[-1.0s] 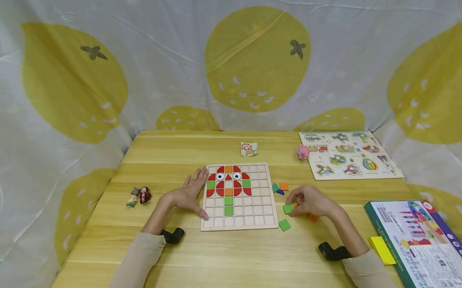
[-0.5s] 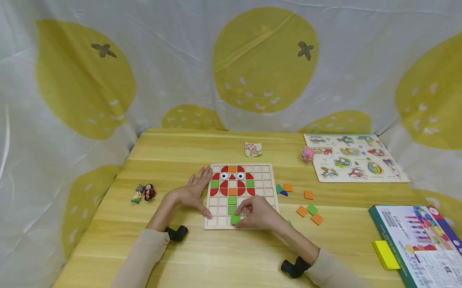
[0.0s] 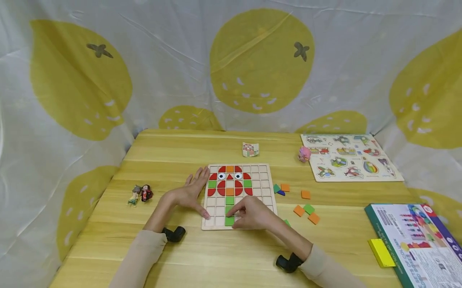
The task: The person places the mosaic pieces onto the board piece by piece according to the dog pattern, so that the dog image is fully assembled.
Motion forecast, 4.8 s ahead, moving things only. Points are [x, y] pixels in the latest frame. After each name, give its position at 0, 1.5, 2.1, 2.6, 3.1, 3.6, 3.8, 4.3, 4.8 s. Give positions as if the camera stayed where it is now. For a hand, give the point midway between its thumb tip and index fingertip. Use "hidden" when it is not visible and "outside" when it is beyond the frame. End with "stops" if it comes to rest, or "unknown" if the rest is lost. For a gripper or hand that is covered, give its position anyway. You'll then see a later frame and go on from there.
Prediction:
green square tile: [287, 223] [287, 223] [287, 223] [287, 223] [287, 223] [287, 223] [286, 224] [291, 201] [290, 202]
right hand: [224, 224] [233, 218] [222, 225] [224, 223] [225, 220] [277, 209] [281, 223] [285, 200] [280, 186]

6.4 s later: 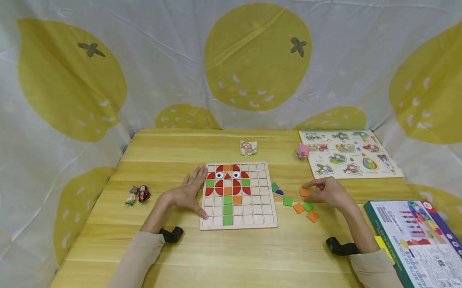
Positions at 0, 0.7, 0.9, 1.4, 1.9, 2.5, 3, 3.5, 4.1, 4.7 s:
orange square tile: [305, 192] [267, 194] [249, 200] stops
teal quarter-circle tile: [274, 186] [274, 186] [274, 186] [274, 186] [274, 186] [274, 186] [274, 186] [275, 186] [279, 185] [259, 195]
right hand: [298, 193] [262, 197] [246, 203] [241, 201] [243, 202] [286, 199] [276, 193] [273, 187] [275, 187] [256, 196]

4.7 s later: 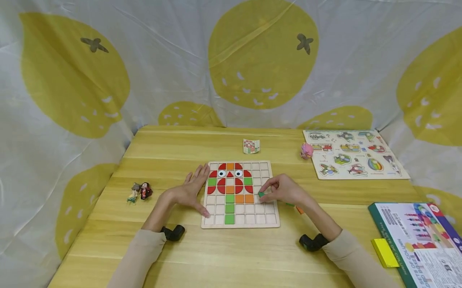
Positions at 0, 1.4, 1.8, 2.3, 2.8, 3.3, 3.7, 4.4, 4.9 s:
orange square tile: [300, 210] [300, 210] [301, 208] [297, 202] [242, 210] stops
right hand: [258, 196] [288, 199] [293, 206] [292, 207] [240, 213] [236, 212] [234, 211] [305, 219] [304, 217]

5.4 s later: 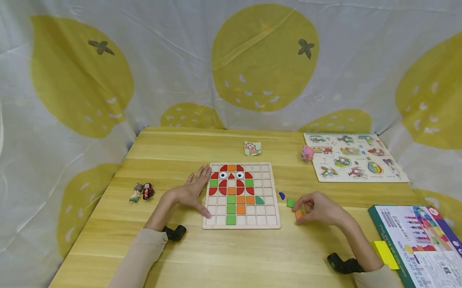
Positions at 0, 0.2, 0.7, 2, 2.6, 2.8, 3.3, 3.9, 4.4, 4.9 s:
green square tile: [291, 202] [291, 202] [291, 202] [291, 202] [291, 202] [291, 202] [291, 202] [291, 202] [288, 202] [266, 208]
orange square tile: [300, 214] [303, 216] [300, 215] [284, 210] [253, 210] stops
right hand: [292, 218] [298, 219] [297, 218] [278, 214] [248, 211] [248, 212] [254, 204] [298, 205] [288, 206] [267, 210]

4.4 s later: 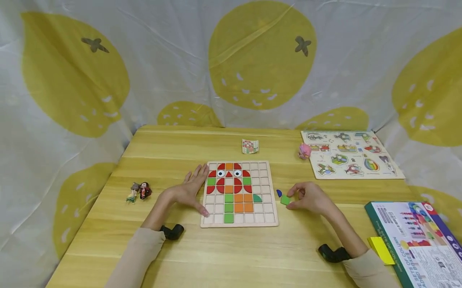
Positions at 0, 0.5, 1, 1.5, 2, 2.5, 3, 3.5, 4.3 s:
green square tile: [286, 200] [264, 206] [258, 207] stops
green square tile: [311, 204] [311, 204] [311, 204] [311, 204] [311, 204] [312, 206] [308, 207] [302, 206] [261, 216]
right hand: [285, 203] [264, 208] [257, 210] [257, 209] [306, 209] [310, 207] [308, 208] [300, 207] [260, 220]

